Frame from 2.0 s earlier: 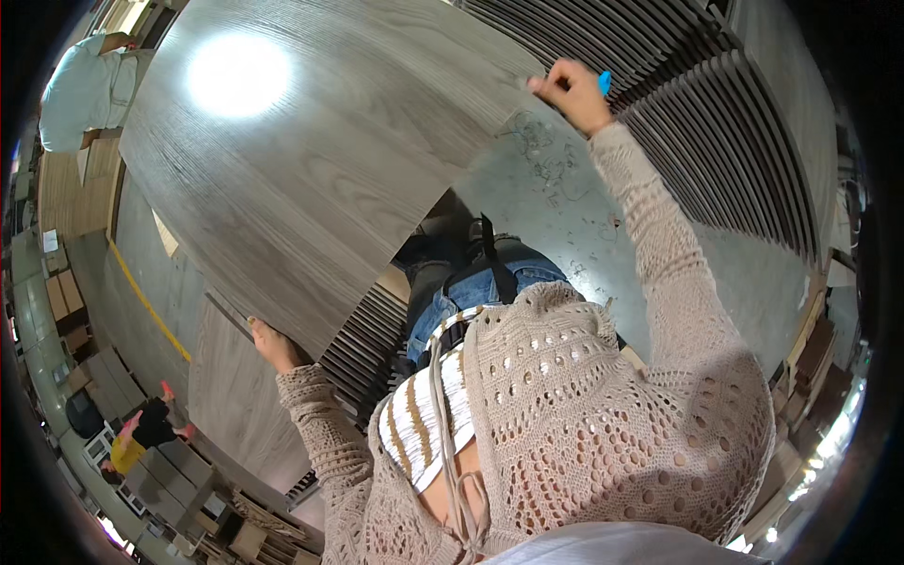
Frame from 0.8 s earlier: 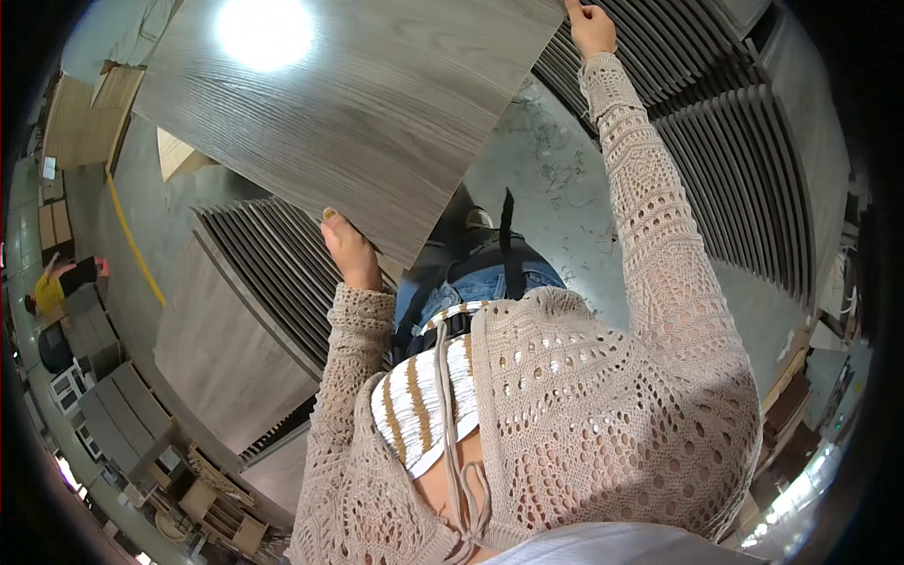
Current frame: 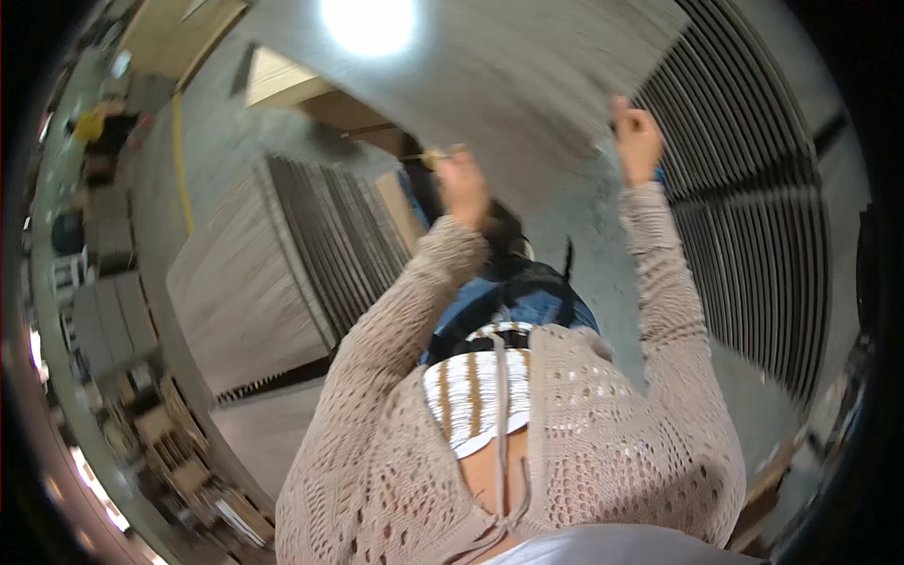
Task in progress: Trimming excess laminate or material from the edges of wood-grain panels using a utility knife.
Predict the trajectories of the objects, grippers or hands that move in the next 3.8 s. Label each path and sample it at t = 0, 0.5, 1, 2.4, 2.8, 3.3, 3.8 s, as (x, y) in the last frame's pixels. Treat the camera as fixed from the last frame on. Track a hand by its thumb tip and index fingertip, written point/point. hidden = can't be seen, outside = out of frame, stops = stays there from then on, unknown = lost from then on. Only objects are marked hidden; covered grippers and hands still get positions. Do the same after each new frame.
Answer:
grey wood-grain panel: (459, 49) (474, 41) (471, 45) (469, 61) (474, 51) (486, 13) outside
blue utility knife: (653, 167) (667, 133) (582, 223) (587, 229) (653, 189) (647, 232) (636, 247)
left hand: (466, 150)/(468, 165) (481, 137)/(487, 151) (478, 141)/(481, 158) (541, 210)/(538, 192) (541, 220)/(533, 229) (584, 205)/(595, 154) (629, 148)/(643, 112)
right hand: (612, 105)/(619, 128) (623, 68)/(632, 87) (524, 247)/(544, 247) (573, 233)/(575, 205) (633, 188)/(649, 166) (638, 223)/(655, 220) (623, 234)/(630, 243)

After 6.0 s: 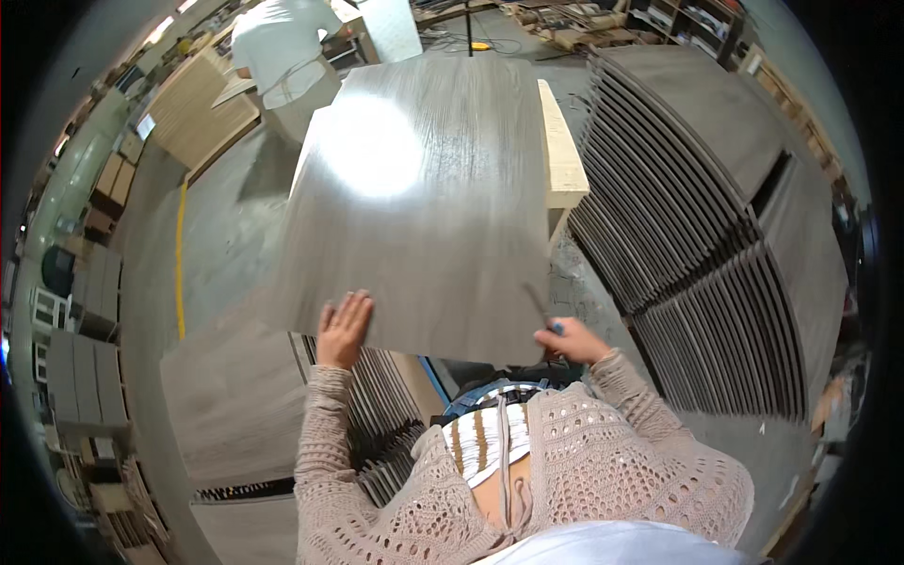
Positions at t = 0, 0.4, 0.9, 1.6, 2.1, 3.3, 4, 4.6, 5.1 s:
grey wood-grain panel: (424, 195) (399, 193) (412, 173) (430, 150) (423, 154) (432, 177) (432, 139) (393, 12) (410, 16)
blue utility knife: (554, 326) (552, 353) (599, 212) (522, 98) (538, 101) (641, 188) (768, 141) (709, 25) (614, 80)
left hand: (365, 324)/(375, 301) (269, 301)/(273, 268) (412, 317)/(376, 286) (438, 275)/(426, 260) (414, 263)/(408, 246) (324, 308)/(331, 274) (190, 207)/(177, 166) (135, 56)/(134, 39) (163, 176)/(157, 186)
right hand: (537, 334)/(541, 343) (537, 365)/(543, 352) (593, 216)/(600, 215) (522, 103)/(524, 99) (535, 104)/(537, 101) (617, 182)/(618, 175) (786, 111)/(764, 101) outside/(701, 11) (604, 62)/(602, 76)

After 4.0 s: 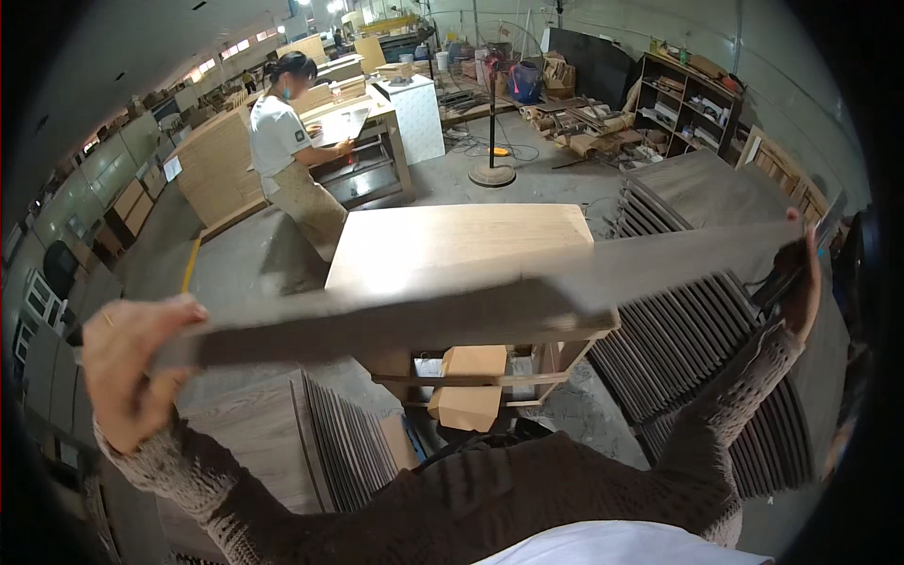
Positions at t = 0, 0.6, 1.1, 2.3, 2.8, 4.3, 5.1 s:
grey wood-grain panel: (480, 304) (423, 78) (450, 102) (438, 262) (468, 260) (525, 277) (509, 295)
blue utility knife: (791, 261) (746, 148) (642, 207) (612, 287) (637, 316) (618, 371) (571, 443)
left hand: (202, 372)/(183, 311) (142, 124)/(146, 97) (168, 255)/(161, 261) (284, 271)/(277, 284) (304, 238)/(291, 245) (491, 380)/(504, 330) (525, 298)/(512, 272)
right hand: (809, 228)/(788, 218) (747, 113)/(738, 131) (634, 188)/(630, 202) (598, 287)/(615, 288) (620, 313)/(630, 322) (604, 353)/(601, 361) (555, 441)/(568, 424)

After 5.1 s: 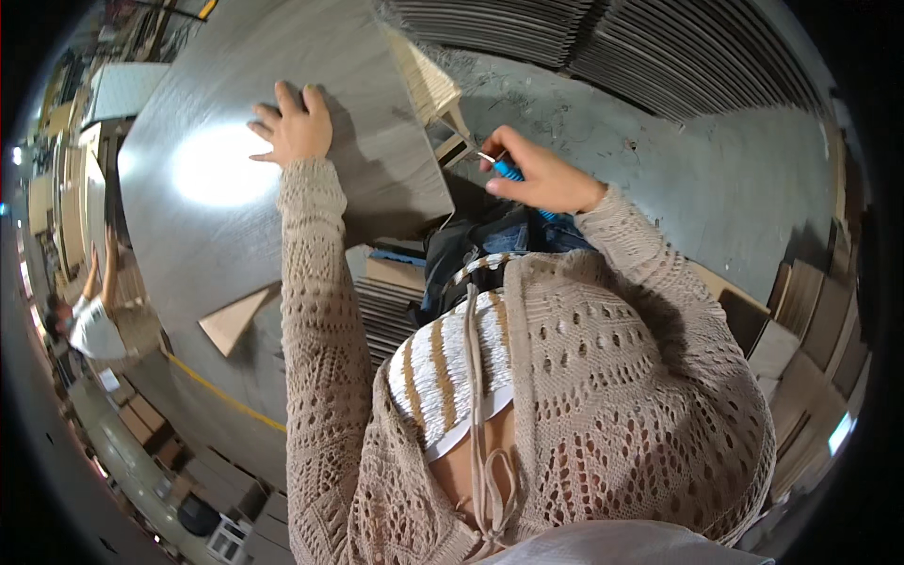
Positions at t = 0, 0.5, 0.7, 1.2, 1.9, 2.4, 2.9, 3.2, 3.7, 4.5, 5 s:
grey wood-grain panel: (268, 127) (272, 211) (272, 211) (272, 211) (272, 211) (272, 211) (272, 211) (272, 211) (272, 211) (286, 126) (297, 122)
blue utility knife: (508, 171) (483, 185) (479, 181) (483, 174) (519, 146) (474, 197) (491, 166) (483, 167) (499, 157) (520, 153) (572, 155)
left hand: (309, 90)/(277, 87) (279, 143)/(251, 137) (274, 141)/(247, 141) (271, 138)/(247, 138) (269, 138)/(245, 138) (266, 141)/(244, 142) (263, 141)/(243, 142) (262, 140)/(243, 141) (266, 139)/(247, 138) (320, 100)/(294, 86) unknown
right hand: (488, 185)/(484, 153) (486, 196)/(494, 179) (483, 188)/(492, 168) (488, 177)/(489, 168) (514, 163)/(520, 145) (464, 204)/(468, 185) (479, 185)/(481, 168) (472, 180)/(475, 163) (481, 203)/(496, 177) (490, 163)/(503, 141) (558, 161)/(561, 149)

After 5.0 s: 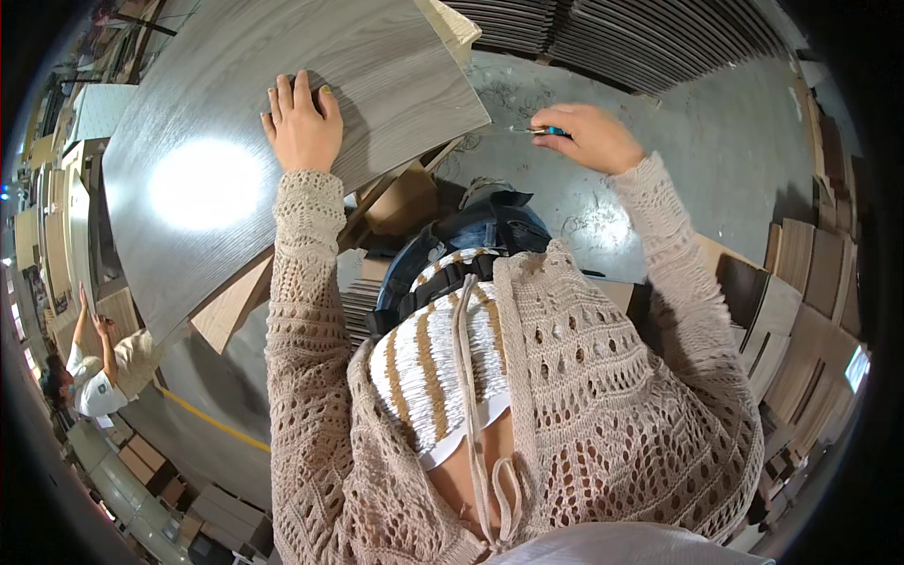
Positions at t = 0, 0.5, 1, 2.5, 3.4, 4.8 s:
grey wood-grain panel: (267, 129) (277, 125) (277, 125) (277, 125) (281, 124) (287, 128)
blue utility knife: (551, 131) (547, 100) (533, 108) (536, 112) (531, 188) (605, 78)
right hand: (537, 139)/(539, 126) (544, 111)/(545, 103) (526, 119)/(531, 110) (508, 119)/(510, 116) (521, 202)/(527, 164) (588, 87)/(587, 71)

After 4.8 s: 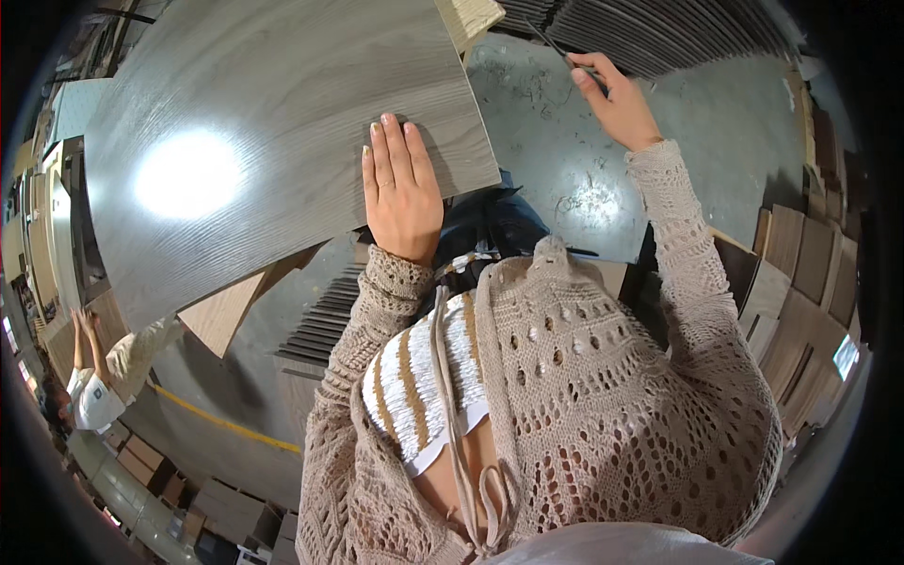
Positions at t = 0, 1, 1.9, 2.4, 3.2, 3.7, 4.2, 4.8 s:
grey wood-grain panel: (271, 124) (262, 129) (262, 129) (262, 129) (262, 129) (262, 129) (249, 150) (224, 167)
blue utility knife: (583, 73) (541, 187) (513, 171) (527, 170) (507, 129) (472, 46) (439, 71) (374, 100)
left hand: (415, 165)/(405, 123) (393, 176)/(379, 128) (399, 172)/(384, 125) (393, 171)/(378, 127) (399, 168)/(382, 127) (401, 171)/(388, 125) (369, 235)/(363, 188) (366, 176)/(333, 141)
right hand: (567, 82)/(566, 66) (538, 202)/(529, 175) (507, 183)/(502, 156) (522, 183)/(515, 155) (493, 137)/(489, 113) (458, 52)/(460, 34) (428, 78)/(431, 59) (370, 111)/(369, 87)

